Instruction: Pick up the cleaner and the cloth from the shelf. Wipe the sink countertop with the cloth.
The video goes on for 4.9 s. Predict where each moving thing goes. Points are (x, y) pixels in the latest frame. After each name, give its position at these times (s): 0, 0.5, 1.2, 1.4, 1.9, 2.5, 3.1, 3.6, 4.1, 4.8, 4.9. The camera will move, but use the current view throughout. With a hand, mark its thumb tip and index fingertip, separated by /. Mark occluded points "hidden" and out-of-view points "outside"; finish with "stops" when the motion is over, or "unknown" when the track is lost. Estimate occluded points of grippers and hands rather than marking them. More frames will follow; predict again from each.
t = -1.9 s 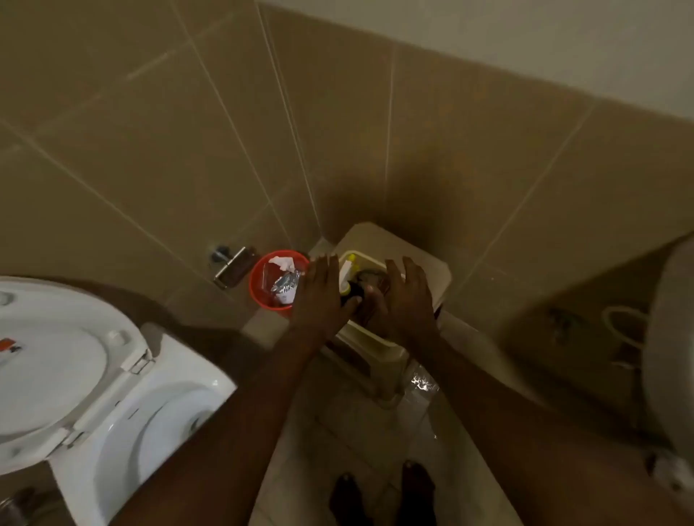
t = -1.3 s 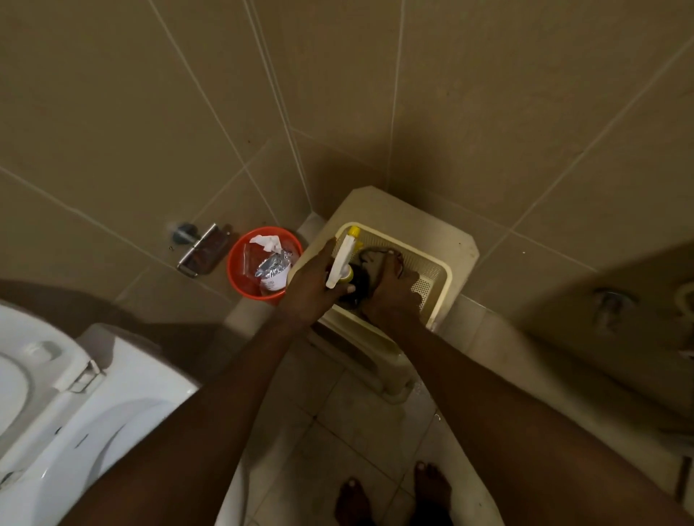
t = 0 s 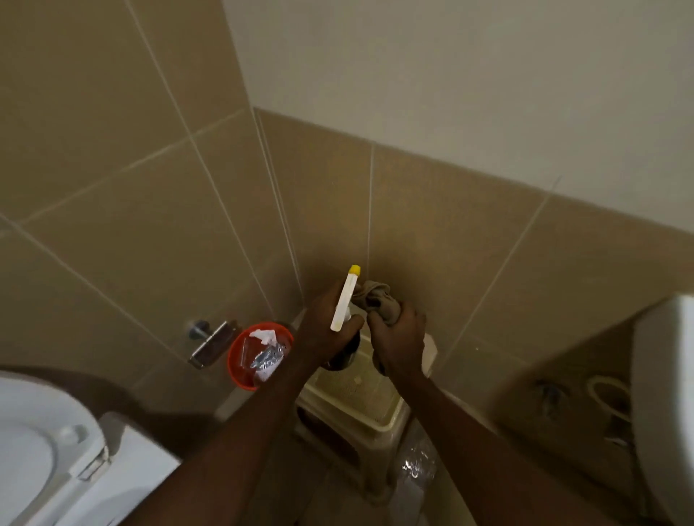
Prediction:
black spray bottle with white and yellow nozzle: (343, 331) (370, 190) hidden hidden hidden hidden outside outside outside outside outside
brown cloth: (380, 303) (477, 93) hidden hidden hidden hidden hidden outside outside outside outside
left hand: (358, 315)/(357, 295) (406, 128)/(395, 109) unknown
right hand: (370, 313)/(385, 304) (448, 99)/(481, 93) unknown

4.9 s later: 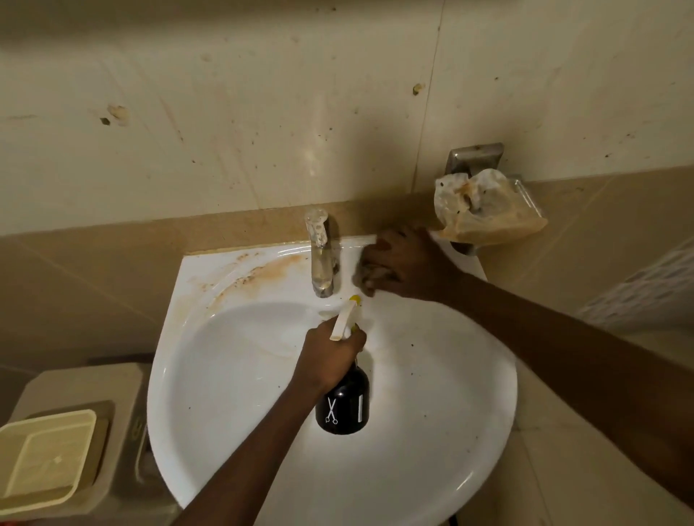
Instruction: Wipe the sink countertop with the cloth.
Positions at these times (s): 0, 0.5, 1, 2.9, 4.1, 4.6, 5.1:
black spray bottle with white and yellow nozzle: (344, 383) (350, 375) (368, 378) (388, 399) (375, 396) (393, 390) (383, 408)
brown cloth: (375, 272) (366, 271) (409, 276) (417, 278) (399, 258) (432, 263) (456, 334)
left hand: (358, 332)/(356, 340) (371, 326)/(368, 330) (393, 329)/(388, 337) (437, 363)/(432, 365) (426, 362)/(416, 365) (453, 371)/(450, 372) (450, 392)/(446, 397)
right hand: (370, 281)/(372, 261) (368, 278)/(374, 260) (406, 281)/(416, 265) (423, 289)/(424, 269) (420, 279)/(425, 274) (427, 278)/(435, 252) (453, 336)/(463, 320)

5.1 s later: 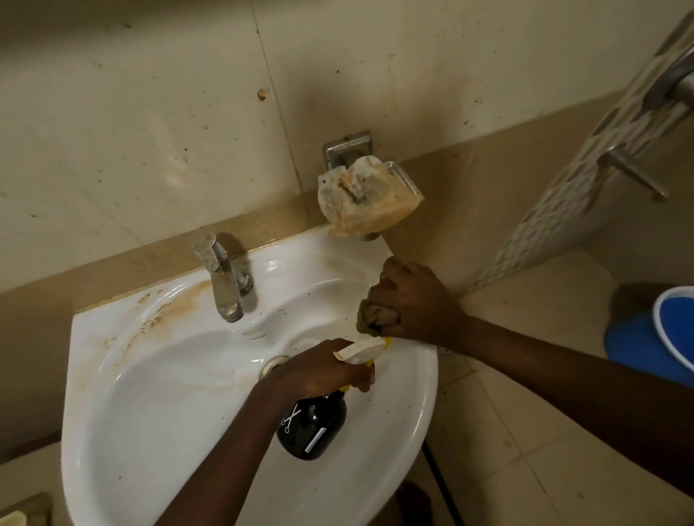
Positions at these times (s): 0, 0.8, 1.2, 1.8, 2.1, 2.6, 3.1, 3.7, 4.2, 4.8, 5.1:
black spray bottle with white and yellow nozzle: (317, 412) (298, 437) (299, 452) (301, 469) (296, 517) outside outside outside outside outside outside
brown cloth: (376, 317) (368, 318) (375, 323) (390, 345) (384, 345) (385, 404) (372, 412) (320, 487) (312, 500) outside outside
left hand: (372, 378)/(375, 380) (358, 407)/(359, 407) (361, 423)/(357, 424) (370, 437)/(360, 434) (368, 476)/(358, 474) (352, 496)/(343, 504) outside/(321, 523) outside outside outside outside
right hand: (373, 320)/(381, 301) (373, 324)/(388, 305) (381, 328)/(390, 313) (396, 358)/(410, 336) (391, 362)/(403, 338) (382, 419)/(401, 399) (366, 418)/(387, 390) (324, 499)/(354, 478) (301, 508)/(337, 478) outside/(282, 522) outside

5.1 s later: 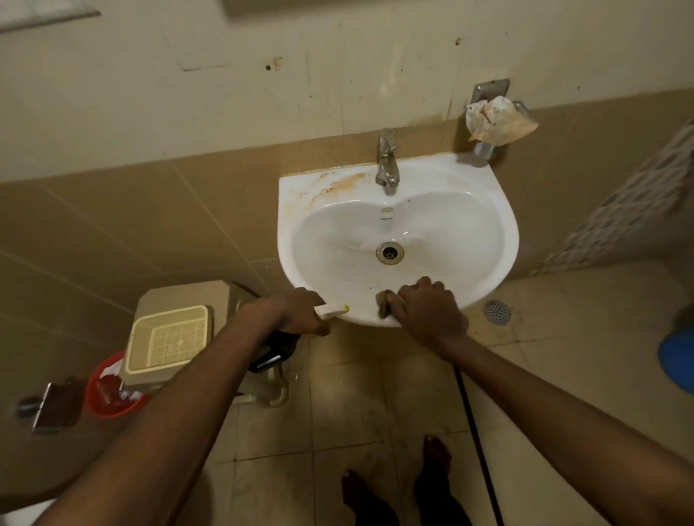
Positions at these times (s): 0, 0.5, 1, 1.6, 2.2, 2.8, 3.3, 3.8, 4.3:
black spray bottle with white and yellow nozzle: (279, 344) (267, 335) (234, 308) (215, 266) (213, 234) (209, 207) (218, 196) (229, 190) (224, 194)
brown cloth: (388, 304) (390, 318) (375, 325) (284, 272) (278, 231) (279, 224) (273, 220) stops
left hand: (324, 329)/(315, 325) (310, 322)/(305, 319) (275, 297)/(263, 303) (257, 255)/(250, 256) (257, 226)/(256, 224) (254, 208)/(248, 202) (263, 194)/(257, 190) (272, 192)/(260, 183) (267, 198)/(261, 194)
right hand: (395, 296)/(408, 301) (388, 324)/(380, 304) (378, 328)/(362, 318) (281, 269)/(283, 265) (271, 230)/(284, 219) (270, 221)/(281, 218) (269, 211)/(285, 208) (271, 218)/(280, 217) (271, 220)/(280, 217)

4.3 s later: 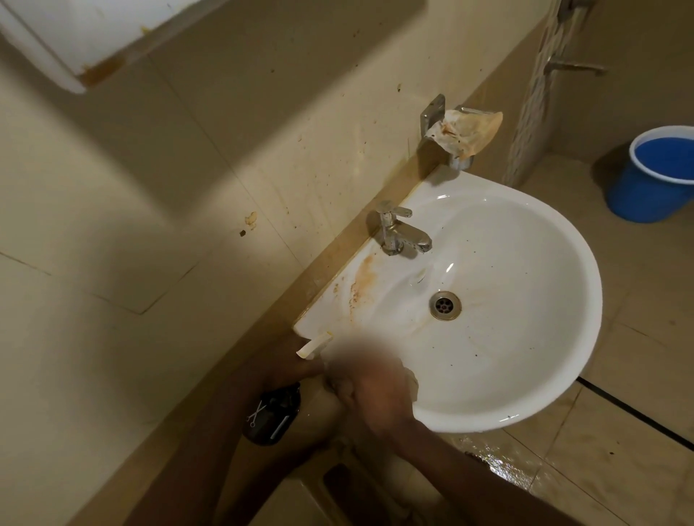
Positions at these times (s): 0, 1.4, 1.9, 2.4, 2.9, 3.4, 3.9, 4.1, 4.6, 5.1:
black spray bottle with white and yellow nozzle: (276, 405) (256, 380) (296, 341) (294, 332) (300, 350) (319, 379) (349, 429) (354, 426) (412, 458) (427, 399)
brown cloth: (340, 383) (333, 288) (345, 276) (356, 265) (354, 311) (362, 315) (333, 314) (347, 334) (344, 334) (363, 281)
left hand: (325, 363)/(314, 364) (298, 344)/(290, 348) (342, 302)/(329, 310) (342, 297)/(330, 306) (339, 313)/(330, 325) (347, 330)/(342, 345) (371, 373)/(367, 383) (371, 371)/(367, 375) (400, 395)/(399, 400) (414, 353)/(413, 358)
right hand: (341, 381)/(343, 367) (346, 280)/(351, 282) (326, 348)/(336, 336) (367, 267)/(369, 271) (355, 303)/(359, 296) (363, 311)/(353, 298) (333, 312)/(331, 294) (358, 357)/(341, 344) (345, 327)/(335, 315) (367, 277)/(360, 263)

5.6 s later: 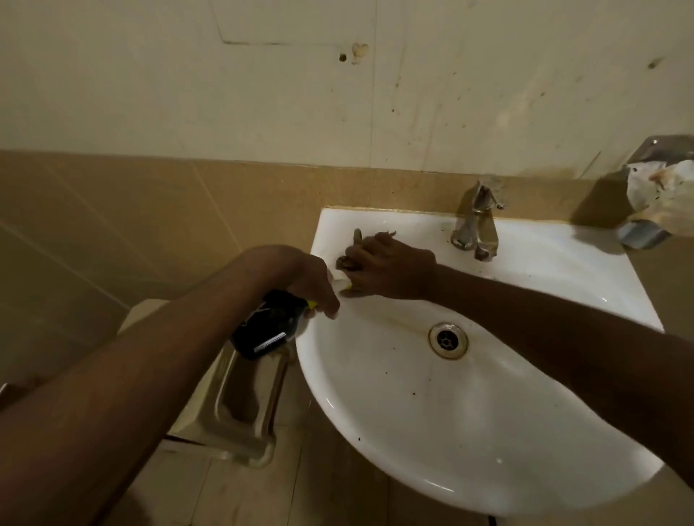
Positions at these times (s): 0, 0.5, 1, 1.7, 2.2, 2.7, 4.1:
black spray bottle with white and yellow nozzle: (276, 318) (304, 312) (281, 336) (302, 388) (358, 410) (362, 408) (485, 372)
brown cloth: (351, 258) (346, 332) (362, 331) (386, 360) (454, 405) (441, 440) (576, 282)
left hand: (332, 314)/(316, 311) (350, 326)/(334, 315) (316, 350)/(307, 344) (367, 409)/(356, 379) (423, 440)/(408, 410) (425, 444)/(414, 415) (527, 319)/(504, 327)
right hand: (350, 283)/(348, 263) (345, 327)/(341, 303) (333, 322)/(336, 303) (342, 340)/(339, 331) (399, 402)/(388, 395) (426, 438)/(417, 421) (564, 279)/(573, 283)

